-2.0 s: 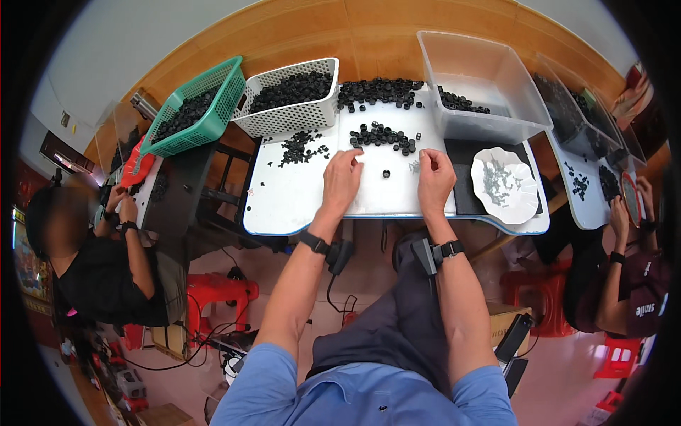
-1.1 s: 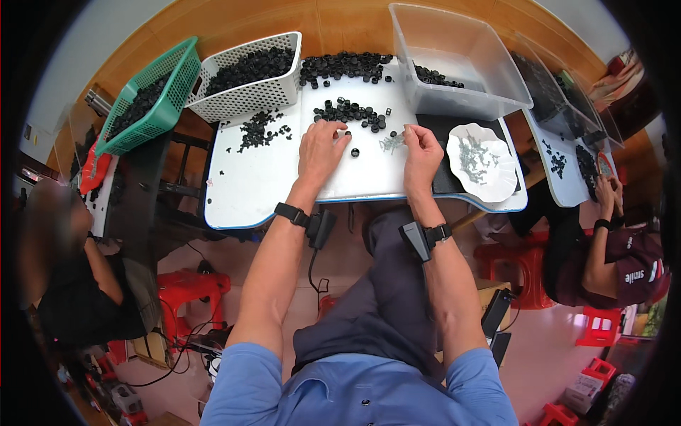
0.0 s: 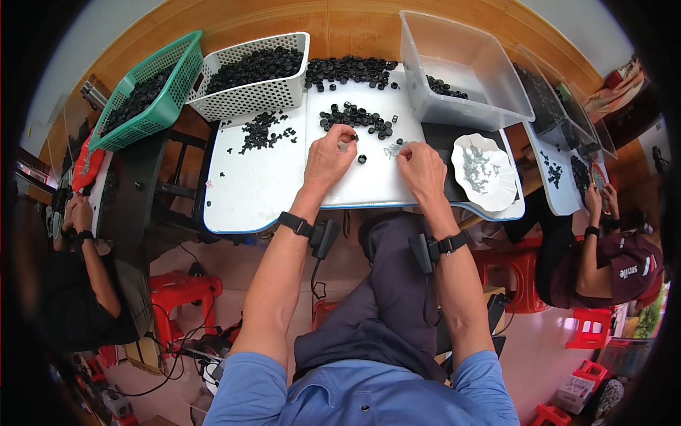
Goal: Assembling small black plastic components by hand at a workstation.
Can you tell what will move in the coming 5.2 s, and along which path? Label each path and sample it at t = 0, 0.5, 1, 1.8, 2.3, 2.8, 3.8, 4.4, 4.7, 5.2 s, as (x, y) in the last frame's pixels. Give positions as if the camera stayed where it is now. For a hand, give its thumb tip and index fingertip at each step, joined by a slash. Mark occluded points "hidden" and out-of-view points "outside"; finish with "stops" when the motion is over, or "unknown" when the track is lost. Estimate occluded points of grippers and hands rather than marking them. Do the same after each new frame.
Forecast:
black plastic ring cap: (362, 159) (362, 159) (362, 159) (362, 159) (362, 159) (362, 159) (362, 159) (359, 156) (355, 148) (351, 146)
small black plastic insert: (355, 138) (354, 138) (354, 138) (357, 143) (357, 141) (357, 143) (360, 141) (374, 137) (360, 145) hidden
left hand: (353, 142)/(350, 133) (350, 143)/(349, 133) (352, 142)/(350, 134) (360, 149)/(357, 137) (361, 147)/(356, 137) (360, 149)/(354, 139) (360, 148)/(361, 137) (357, 163)/(358, 149) (355, 156)/(352, 143) (352, 153)/(350, 142)
right hand: (404, 155)/(404, 156) (400, 154)/(400, 155) (379, 141)/(376, 136) (364, 139)/(366, 139) (365, 142)/(366, 141) (361, 143)/(363, 142) (366, 142)/(362, 137) (375, 139)/(374, 133) (364, 146)/(362, 141) unknown

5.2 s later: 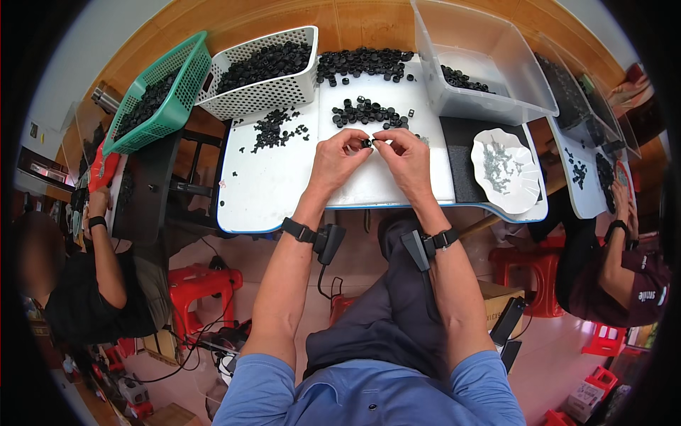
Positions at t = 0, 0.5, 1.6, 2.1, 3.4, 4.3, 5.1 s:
black plastic ring cap: (366, 143) (369, 144) (371, 143) (371, 145) hidden hidden (356, 125)
left hand: (368, 149)/(365, 138) (369, 151)/(367, 138) (371, 151)/(370, 140) (370, 152)/(369, 141) (374, 148)/(379, 142) (378, 145)/(376, 138) (360, 128)/(355, 123)

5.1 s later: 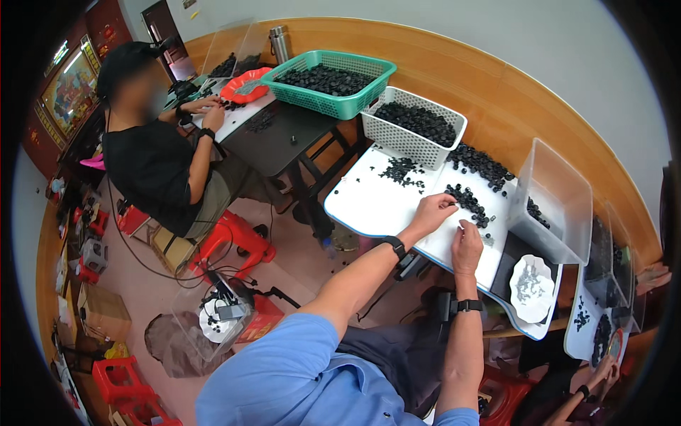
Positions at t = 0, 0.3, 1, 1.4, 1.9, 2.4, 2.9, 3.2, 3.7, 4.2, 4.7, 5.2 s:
black plastic ring cap: hidden hidden hidden hidden hidden hidden hidden (438, 197) (443, 206) (454, 229) stops
left hand: (456, 207)/(455, 202) (454, 210)/(452, 204) (453, 215)/(452, 209) (452, 215)/(451, 209) (432, 136)/(429, 114) (419, 204)/(420, 197) (442, 203)/(441, 194) (442, 202)/(439, 194) (447, 210)/(444, 203) (455, 235)/(456, 227) stops
right hand: (461, 231)/(462, 222) (459, 230)/(460, 222) (455, 232)/(455, 227) (452, 235)/(452, 230) (452, 235)/(452, 231) (452, 232)/(453, 228) (448, 233)/(450, 235) (448, 234)/(449, 236) (448, 239)/(449, 238) (474, 247)/(479, 243) stops

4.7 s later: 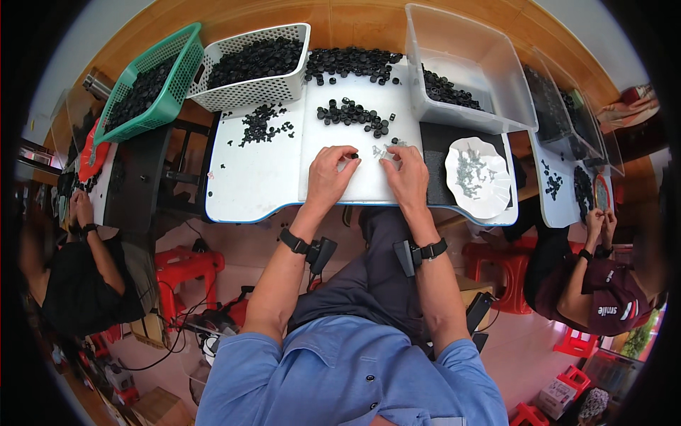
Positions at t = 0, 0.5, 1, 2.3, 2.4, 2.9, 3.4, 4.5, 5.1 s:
black plastic ring cap: (353, 155) (355, 158) (356, 160) (359, 163) (359, 163) (361, 162) (359, 163) hidden (369, 161)
left hand: (357, 162)/(354, 153) (359, 164)/(354, 153) (360, 166)/(356, 155) (361, 168)/(357, 158) (361, 168)/(357, 157) (361, 167)/(357, 157) (361, 167)/(358, 157) (180, 226)/(169, 227) (306, 184)/(298, 166)
right hand: (384, 161)/(390, 153) (383, 163)/(392, 154) (383, 161)/(382, 154) (365, 166)/(367, 163) (364, 166)/(366, 162) (366, 163)/(367, 162) (365, 166)/(367, 163) (369, 165)/(370, 162) (375, 159)/(373, 158)

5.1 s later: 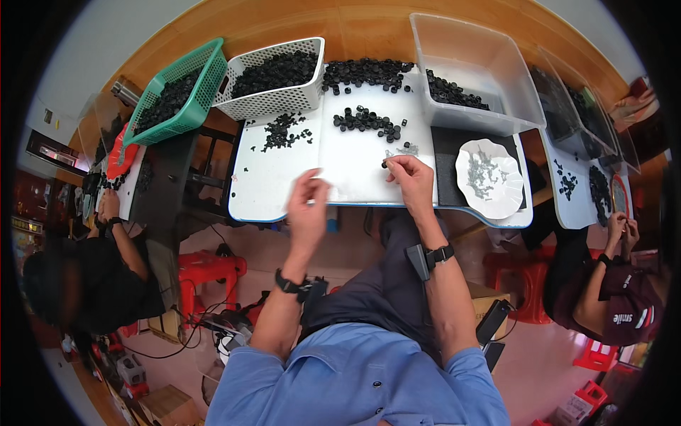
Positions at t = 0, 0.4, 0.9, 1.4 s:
left hand: (323, 186)/(316, 170) (385, 176)/(382, 162) (382, 170)/(380, 161) (197, 148)/(161, 156)

